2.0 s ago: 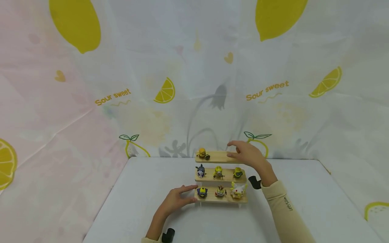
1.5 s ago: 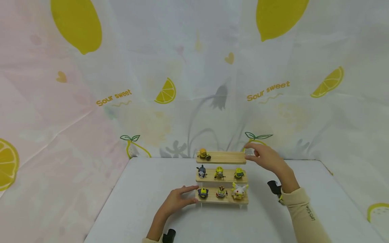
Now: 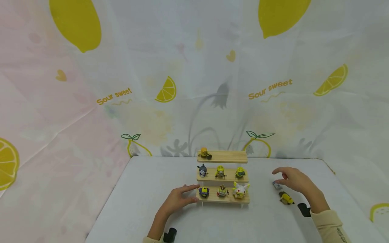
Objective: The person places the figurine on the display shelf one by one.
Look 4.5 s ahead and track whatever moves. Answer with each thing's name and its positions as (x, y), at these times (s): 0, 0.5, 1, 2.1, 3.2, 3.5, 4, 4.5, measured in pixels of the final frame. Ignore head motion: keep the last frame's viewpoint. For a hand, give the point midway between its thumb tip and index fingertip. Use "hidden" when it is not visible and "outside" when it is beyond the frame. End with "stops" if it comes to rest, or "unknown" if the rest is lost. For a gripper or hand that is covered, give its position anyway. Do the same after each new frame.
small blue figurine: (277, 186) (277, 184) (277, 184) (277, 186) (276, 171) (274, 166) (263, 158) (249, 151)
right hand: (272, 180) (273, 183) (273, 183) (272, 188) (270, 174) (268, 170) (258, 162) (244, 155)

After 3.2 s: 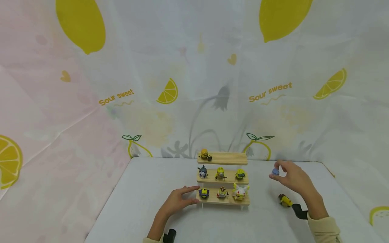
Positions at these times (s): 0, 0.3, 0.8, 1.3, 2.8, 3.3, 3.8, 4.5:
small blue figurine: (275, 173) (273, 168) (263, 160) (249, 152) (220, 153) stops
right hand: (270, 176) (267, 172) (258, 164) (244, 156) (216, 157) (214, 158) (215, 158) (231, 156)

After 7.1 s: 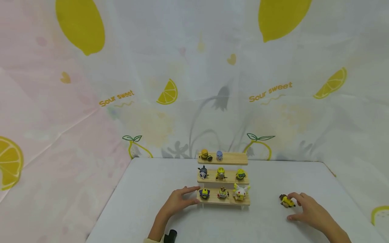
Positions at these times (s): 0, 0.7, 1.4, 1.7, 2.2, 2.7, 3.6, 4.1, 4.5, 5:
yellow and black minion figurine: (287, 201) (287, 201) (286, 201) (286, 201) (286, 201) (283, 200) (281, 198) (279, 190) (275, 177) (266, 163)
right hand: (284, 210) (287, 208) (286, 208) (288, 208) (289, 205) (285, 202) (279, 197) (277, 187) (274, 176) (266, 160)

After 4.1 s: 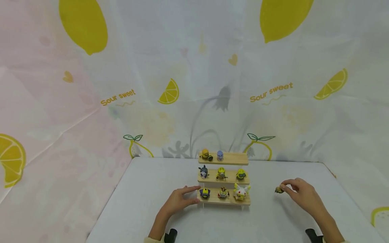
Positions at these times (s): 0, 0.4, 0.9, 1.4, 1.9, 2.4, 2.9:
yellow and black minion figurine: (279, 190) (275, 177) (267, 163) (253, 153) (241, 152) (238, 156) (238, 155)
right hand: (278, 187) (274, 176) (267, 161) (252, 150) (239, 148) (236, 152) (235, 150)

